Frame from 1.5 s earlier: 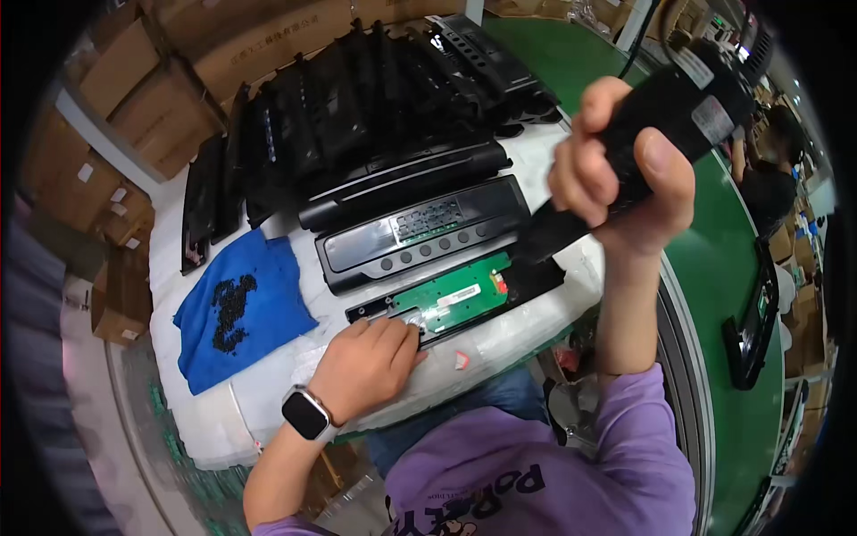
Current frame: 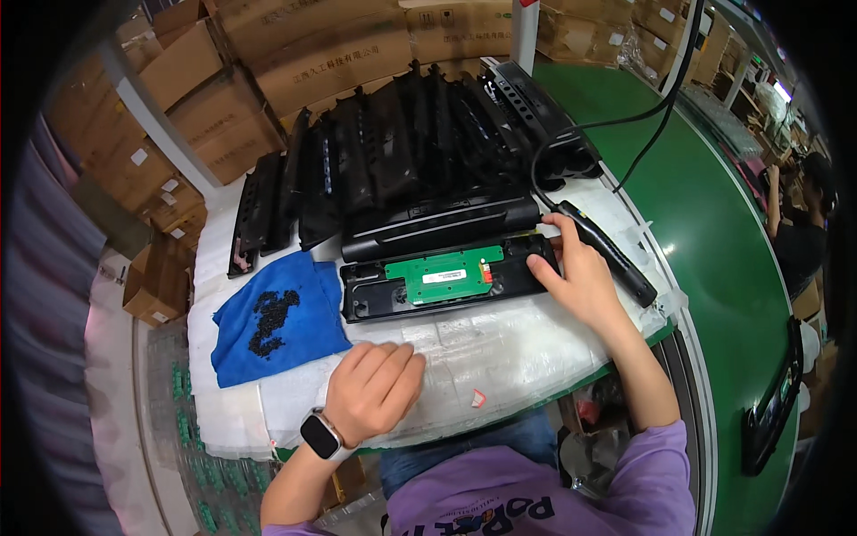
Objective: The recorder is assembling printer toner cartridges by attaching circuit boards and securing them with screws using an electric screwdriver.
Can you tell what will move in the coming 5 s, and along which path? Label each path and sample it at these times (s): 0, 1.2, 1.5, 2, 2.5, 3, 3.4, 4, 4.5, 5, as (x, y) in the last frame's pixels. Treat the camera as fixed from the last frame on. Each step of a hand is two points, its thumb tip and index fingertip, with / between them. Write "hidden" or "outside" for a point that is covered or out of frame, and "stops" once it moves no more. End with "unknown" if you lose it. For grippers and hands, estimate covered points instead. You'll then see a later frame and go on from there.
black panel with green circuit board: (449, 280) (446, 296) (441, 305) (437, 316) (437, 324) (429, 346) (466, 343) (748, 339) (763, 373) (736, 403)
stacked black button panels: (441, 228) (437, 235) (436, 246) (462, 255) (436, 289) (424, 317) (504, 328) (773, 340) (775, 372) (753, 415)
left hand: (410, 368)/(417, 355) (438, 342)/(459, 332) (440, 344)/(461, 340) (437, 334)/(463, 344) (452, 348)/(469, 346) (435, 332)/(472, 330) (464, 327)/(471, 305) (753, 313)/(742, 301) (383, 511)/(358, 526) outside
right hand: (533, 261)/(551, 218) (484, 225)/(492, 210) (469, 253)/(487, 227) (528, 269)/(522, 224) (542, 302)/(513, 264) (495, 348)/(476, 283) (519, 366)/(494, 300) (769, 334)/(756, 316) (734, 321)/(751, 314) (377, 252)/(345, 222)

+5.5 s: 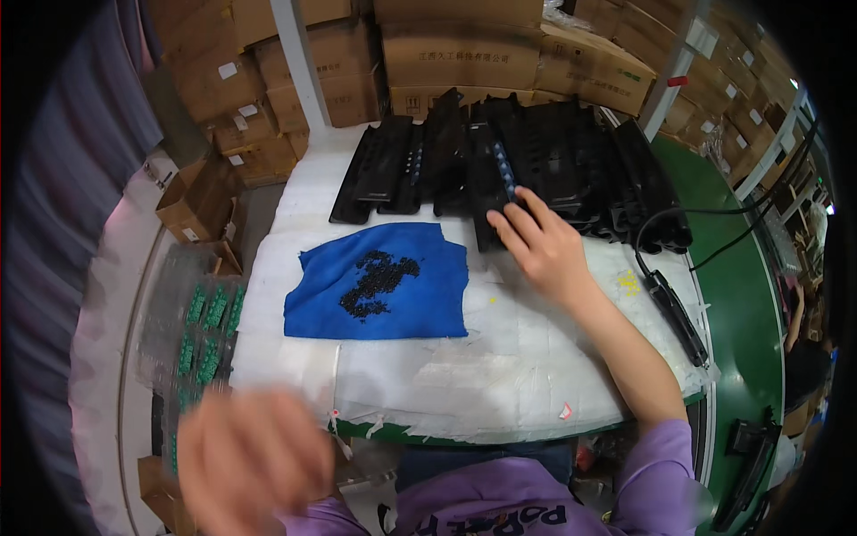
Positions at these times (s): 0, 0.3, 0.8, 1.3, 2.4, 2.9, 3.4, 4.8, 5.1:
black panel shell with blue buttons: (491, 181) (518, 239) (551, 285) (557, 285) (578, 291) (589, 293) stops
black panel shell with button holes: (370, 169) (370, 169) (393, 148) (383, 142) (576, 351) (573, 351) (593, 335) stops
blue-grey button strip: hidden hidden hidden hidden hidden hidden (458, 101) (649, 322) (627, 336)
left hand: outside (458, 145)/(419, 138) (393, 145)/(397, 147) (365, 153)/(373, 150) (529, 326)/(538, 318) (417, 127)/(401, 133) (462, 113)/(457, 109) (576, 354)/(579, 338) (565, 370)/(568, 347)
right hand: (517, 237)/(500, 211) (546, 299)/(537, 281) (582, 361)/(571, 348) (600, 362)/(591, 350) (624, 323)/(625, 303) (572, 381)/(566, 349) (595, 355)/(601, 316) (609, 341)/(617, 295) (604, 352)/(607, 341)

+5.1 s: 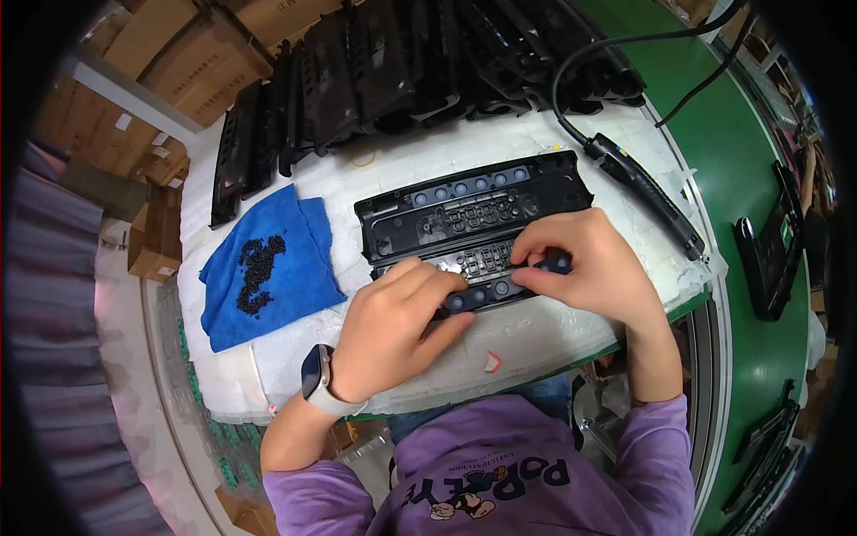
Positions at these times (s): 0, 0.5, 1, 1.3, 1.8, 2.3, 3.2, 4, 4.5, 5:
black panel shell with blue buttons: (473, 206) (473, 206) (461, 192) (467, 179) (459, 169) stops
black panel shell with button holes: (482, 275) (484, 267) (476, 258) (481, 243) (496, 212) stops
blue-grey button strip: (498, 287) (504, 285) (503, 239) stops
black panel shell with blue buttons: (236, 153) (236, 153) (236, 153) (236, 153) (219, 156) (200, 190) (464, 295) (477, 284) (495, 265) (495, 265)
black panel shell with blue buttons: hidden hidden (217, 148) (217, 148) (217, 148) (217, 148) (217, 148) (202, 174) (305, 364) (468, 383)
left hand: (467, 318)/(461, 288) (468, 329)/(468, 295) (468, 307)/(452, 239) (269, 133)/(259, 123) (206, 160)/(200, 157) (189, 218)/(205, 215) (255, 205)/(250, 202) (220, 188)/(187, 193) (328, 379)/(269, 314) (442, 404)/(452, 340)
right hand: (526, 277)/(527, 259) (545, 266)/(554, 243) (503, 300)/(490, 221) (508, 277)/(494, 212) unknown

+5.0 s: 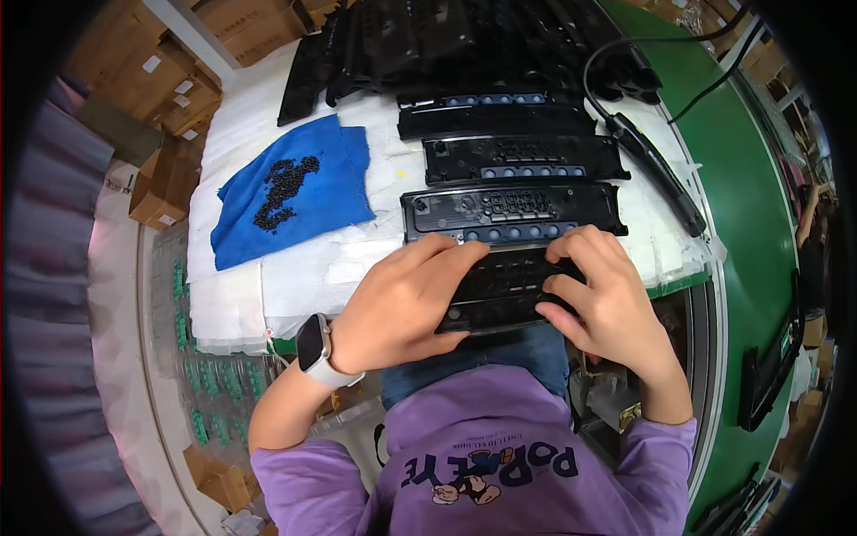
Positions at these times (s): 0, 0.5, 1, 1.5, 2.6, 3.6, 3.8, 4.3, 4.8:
black electric screwdriver: (660, 172) (660, 172) (660, 172) (660, 172) (660, 172) (644, 160) (651, 176) (702, 199) (699, 209)
blue-grey button strip: (533, 172) (533, 172) (533, 172) (533, 172) (533, 172) (533, 172) (533, 172) (529, 177) (518, 186)
black panel shell with blue buttons: (513, 214) (513, 214) (513, 214) (513, 214) (513, 214) (513, 214) (513, 214) (524, 234) (521, 228)
black panel shell with blue buttons: (502, 287) (509, 284) (512, 284) (514, 281) (539, 274) (565, 259) stops
left hand: (459, 332)/(484, 255) (472, 327)/(495, 280) (466, 331)/(483, 310) (460, 334)/(480, 317) (479, 308)/(480, 291) (496, 271)/(485, 201) (491, 181)/(481, 127) (482, 193)/(469, 142) (483, 187)/(468, 143)
right hand: (553, 310)/(566, 293) (539, 327)/(552, 314) (570, 330)/(582, 308) (580, 331)/(593, 302) (573, 324)/(583, 294) (640, 182)/(650, 151) (653, 192)/(663, 159) (696, 207)/(717, 190) (544, 350)/(524, 273)

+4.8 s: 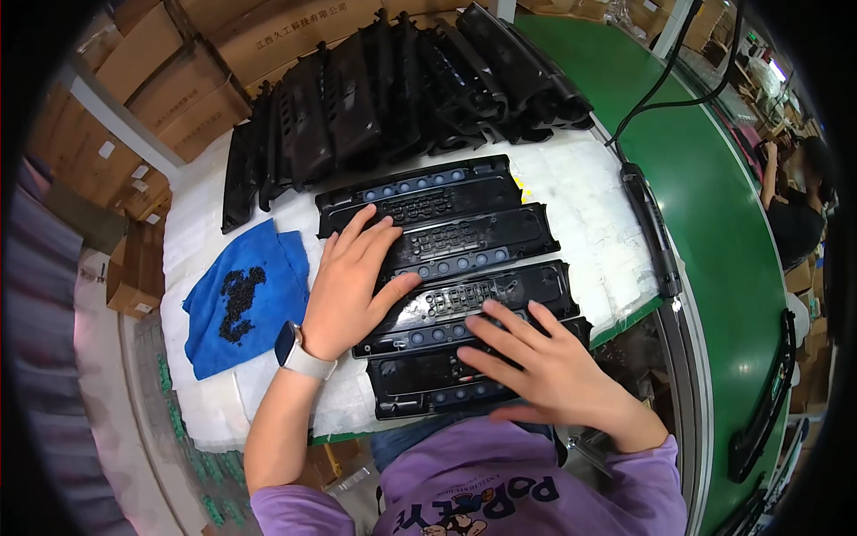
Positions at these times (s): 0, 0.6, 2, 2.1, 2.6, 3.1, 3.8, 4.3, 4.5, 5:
clear plastic tray: hidden hidden (223, 465) (217, 473) (219, 498) (217, 531) stops
bunch of green circuit boards: hidden hidden hidden hidden hidden (239, 423) (214, 409) (197, 407) (198, 403) (187, 466)
left hand: (416, 278)/(395, 233) (398, 272)/(382, 238) (260, 485)/(253, 484) (251, 488)/(247, 489) (244, 509)/(240, 508) (228, 448)/(222, 447) (232, 417)/(208, 409) (209, 416)/(190, 410) (214, 415)/(194, 406) (202, 473)/(187, 471)
right hand: (505, 415)/(468, 356) (505, 400)/(468, 344) (328, 437)/(311, 433) (327, 437)/(310, 433) (330, 435)/(308, 430) (316, 435)/(301, 428) (316, 440)/(305, 431) (314, 444)/(304, 430) (315, 445)/(300, 428) (313, 451)/(297, 435)

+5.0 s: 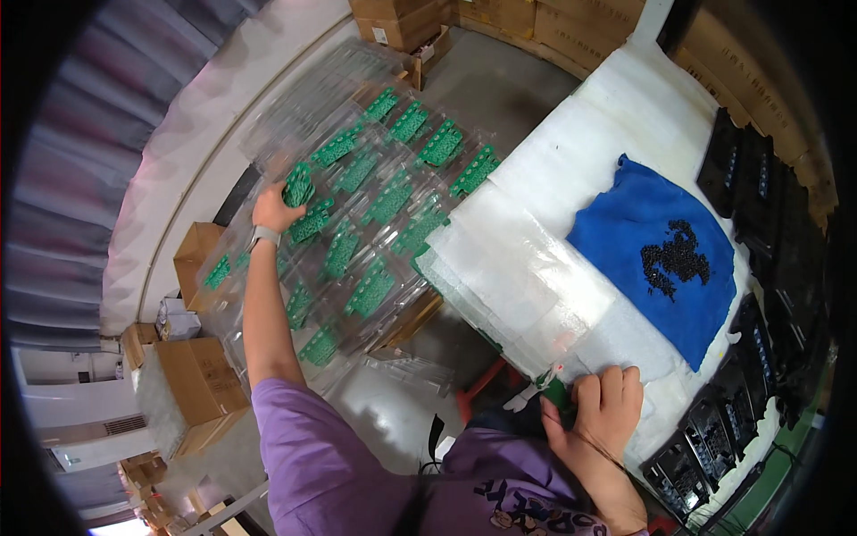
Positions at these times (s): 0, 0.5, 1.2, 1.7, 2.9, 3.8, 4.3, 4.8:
bunch of green circuit boards: (297, 185) (306, 202) (490, 314) (730, 475) (751, 350) stops
green circuit board with white label: hidden hidden hidden (735, 494) (773, 362) (771, 358) (771, 361) (772, 365)
left hand: (302, 206)/(286, 185) (301, 224)/(294, 202) (472, 324)/(470, 245) (705, 493)/(721, 465) (749, 355)/(738, 334) (751, 360)/(734, 337) stops
right hand: (553, 408)/(578, 394) (557, 376)/(568, 370) (546, 470)/(605, 422) (699, 499)/(726, 471) (748, 391)/(757, 379) (749, 392)/(755, 384) (749, 401)/(756, 388) (748, 400)/(756, 389)

